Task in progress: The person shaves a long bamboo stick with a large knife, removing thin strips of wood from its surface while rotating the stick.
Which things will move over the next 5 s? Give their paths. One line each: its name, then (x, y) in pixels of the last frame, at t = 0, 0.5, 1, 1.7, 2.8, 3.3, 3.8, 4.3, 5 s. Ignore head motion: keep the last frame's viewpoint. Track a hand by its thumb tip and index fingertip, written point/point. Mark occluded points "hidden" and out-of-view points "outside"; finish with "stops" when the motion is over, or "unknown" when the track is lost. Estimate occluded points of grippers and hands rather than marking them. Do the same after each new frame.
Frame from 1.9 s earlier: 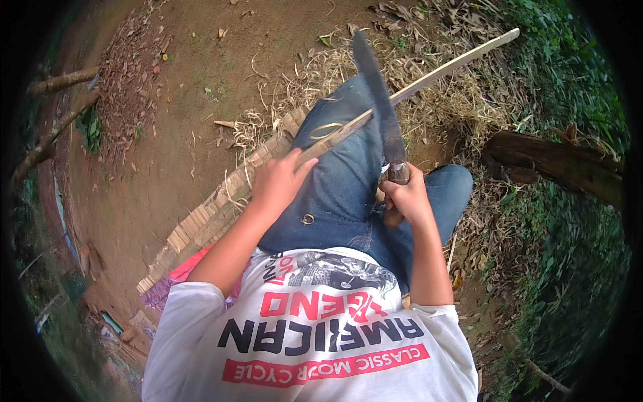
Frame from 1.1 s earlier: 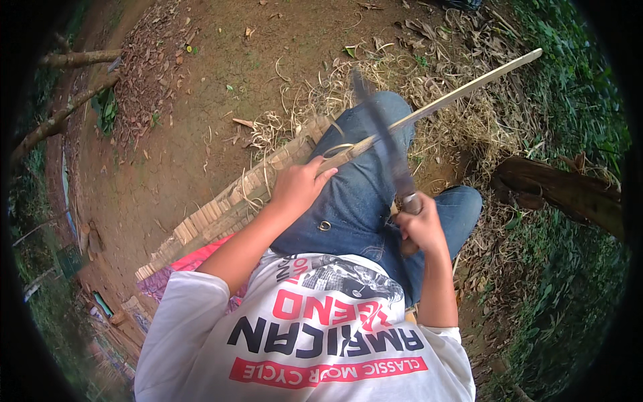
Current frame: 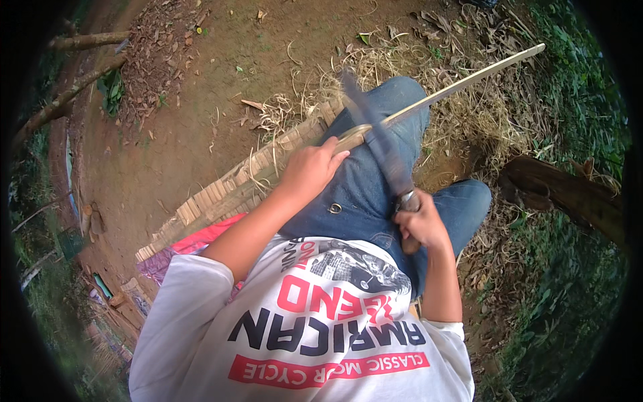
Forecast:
long bamboo stick: (428, 100) (426, 99) (431, 115) (423, 123) (423, 117) (425, 113) (424, 115) (426, 117) (424, 120)
large knife with wooden handle: (388, 153) (390, 150) (456, 146) (390, 125) (368, 125) (453, 101) (428, 101) (472, 102) (438, 95)
left hand: (346, 156)/(332, 143) (347, 155)/(331, 142) (327, 158)/(315, 157) (316, 172)/(307, 166) (324, 172)/(313, 174) (325, 169)/(315, 174) stops
right hand: (399, 212)/(402, 198) (400, 215)/(404, 201) (431, 201)/(438, 195) (398, 184)/(411, 178) (391, 164)/(414, 176) (449, 141)/(456, 166) (433, 139)/(449, 161) (475, 135)/(488, 159) (458, 130)/(470, 154)

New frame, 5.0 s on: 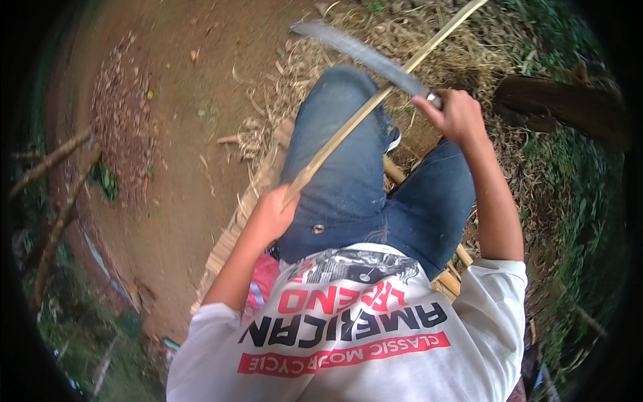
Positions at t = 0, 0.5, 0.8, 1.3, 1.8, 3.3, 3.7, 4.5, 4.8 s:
long bamboo stick: (380, 97) (391, 80) (404, 80) (385, 55) (420, 79) (428, 87) (408, 86) (412, 155) (414, 162)
large knife with wooden handle: (382, 65) (369, 74) (479, 39) (332, 92) (540, 67) (439, 91) (455, 85) (471, 124) (495, 152)
left hand: (296, 193)/(292, 197) (295, 187)/(286, 196) (294, 184)/(287, 190) (288, 180)/(282, 184) (291, 175)/(284, 176) (288, 160)/(274, 166) (275, 164)/(262, 170) (271, 191)/(244, 188) (279, 194)/(259, 182)
right hand: (416, 96)/(444, 112) (396, 107)/(426, 121) (485, 75)/(496, 102) (364, 128)/(394, 132) (536, 94)/(531, 120) (447, 142)/(448, 155) (458, 127)/(460, 142) (466, 185)/(473, 175) (483, 193)/(477, 194)

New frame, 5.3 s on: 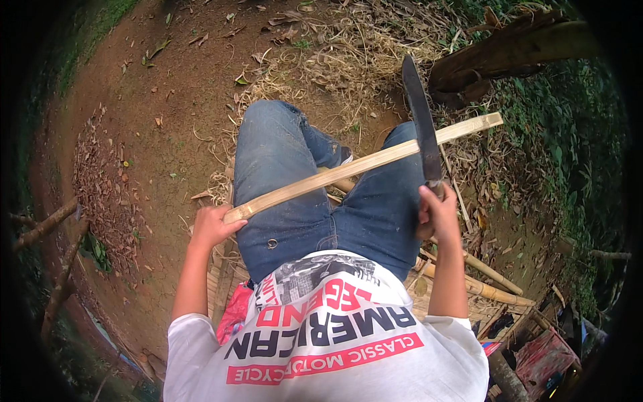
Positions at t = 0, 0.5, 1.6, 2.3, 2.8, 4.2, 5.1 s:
long bamboo stick: (362, 165) (360, 136) (349, 111) (346, 115) (336, 109) (327, 111) (317, 105)
large knife with wooden handle: (426, 136) (388, 128) (380, 106) (296, 161) (336, 123) (275, 157) (283, 143)
left hand: (246, 223)/(230, 217) (250, 222)/(238, 217) (250, 213)/(238, 211) (247, 210)/(236, 206) (241, 208)/(232, 207) (255, 229)/(251, 229) (253, 227)/(252, 227)
right hand: (418, 187)/(426, 192) (397, 185)/(405, 184) (372, 172)/(373, 161) (340, 202)/(335, 185) (343, 178)/(346, 168) (315, 170)/(344, 161) (315, 157)/(345, 152)

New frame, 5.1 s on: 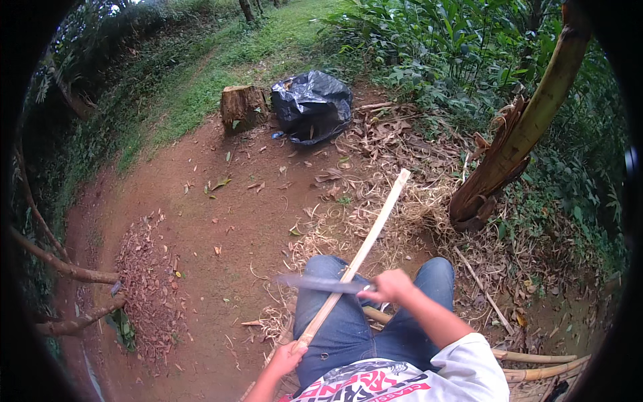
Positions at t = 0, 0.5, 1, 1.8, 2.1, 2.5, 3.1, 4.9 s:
long bamboo stick: (360, 257) (367, 254) (368, 256) (360, 259) (371, 257) (364, 262) (369, 259) (373, 259)
large knife with wooden handle: (336, 286) (320, 295) (343, 269) (351, 267) (407, 214) (367, 249) (384, 226) (400, 265)
left hand: (308, 348)/(306, 349) (310, 345)/(308, 346) (312, 344)/(310, 345) (301, 349)/(298, 349) (305, 345)/(301, 346) (300, 350)/(294, 348) (301, 348)/(297, 344) (317, 339)/(301, 344)
right hand: (360, 296)/(383, 291) (348, 305)/(371, 302) (365, 285)/(389, 286) (374, 273)/(400, 272) (418, 235)/(437, 244) (389, 262)/(413, 261) (402, 246)/(419, 251) (415, 309)/(423, 299)

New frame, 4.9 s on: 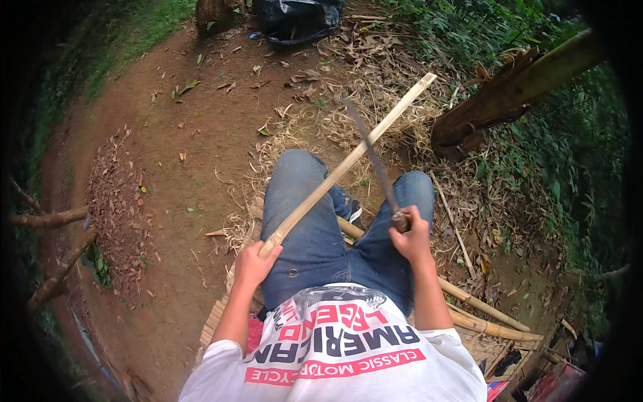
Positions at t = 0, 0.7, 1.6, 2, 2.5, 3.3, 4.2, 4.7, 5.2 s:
long bamboo stick: (350, 161) (343, 169) (343, 156) (354, 163) (341, 159) (341, 153) (336, 146) (332, 149) (331, 148)
large knife with wooden handle: (380, 171) (355, 157) (337, 173) (366, 160) (341, 166) (354, 145) (351, 142) (326, 163) (327, 158)
left hand: (281, 248)/(264, 254) (276, 248)/(262, 251) (279, 237)/(264, 244) (283, 237)/(267, 238) (278, 229)/(262, 235) (284, 228)/(267, 235) (281, 224)/(270, 237) (279, 222)/(268, 240) (286, 228)/(271, 241)
right hand: (392, 224)/(401, 214) (379, 184)/(397, 187) (356, 205)/(365, 205) (387, 201)/(392, 193) (366, 203)/(370, 192) (372, 187)/(376, 182) (362, 184)/(367, 179) (351, 195)/(353, 186) (357, 189)/(358, 180)

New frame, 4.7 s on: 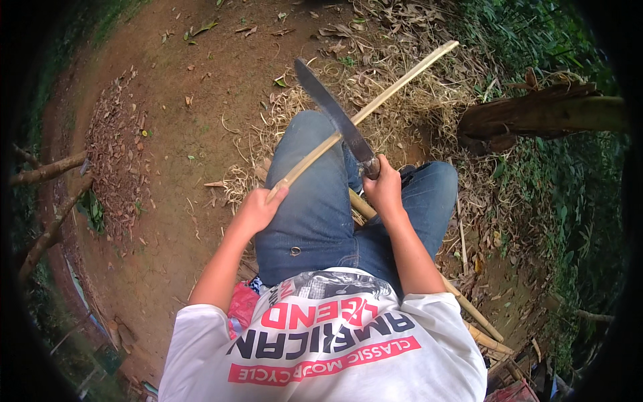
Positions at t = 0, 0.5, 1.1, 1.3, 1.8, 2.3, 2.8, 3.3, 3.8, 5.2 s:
long bamboo stick: (359, 118) (358, 116) (354, 117) (357, 115) (353, 111) (352, 108) (352, 108) (350, 110) (343, 105) (332, 110)
large knife with wooden handle: (350, 132) (351, 126) (329, 139) (345, 126) (367, 117) (363, 126) (359, 126) (336, 140) (331, 142) (315, 149)
left hand: (287, 190)/(272, 207) (294, 198)/(275, 209) (298, 196)/(277, 209) (298, 197)/(278, 210) (297, 194)/(278, 210) (296, 193)/(278, 206) (297, 193)/(278, 206) (297, 194)/(278, 207) (297, 195)/(281, 208) (300, 194)/(286, 201)
right hand: (371, 171)/(375, 162) (379, 167)/(382, 157) (359, 179)/(362, 165) (369, 168)/(370, 158) (374, 170)/(376, 160) (364, 179)/(367, 170) (361, 183)/(362, 169) (360, 185)/(361, 171) (358, 183)/(358, 168) (353, 182)/(352, 165)

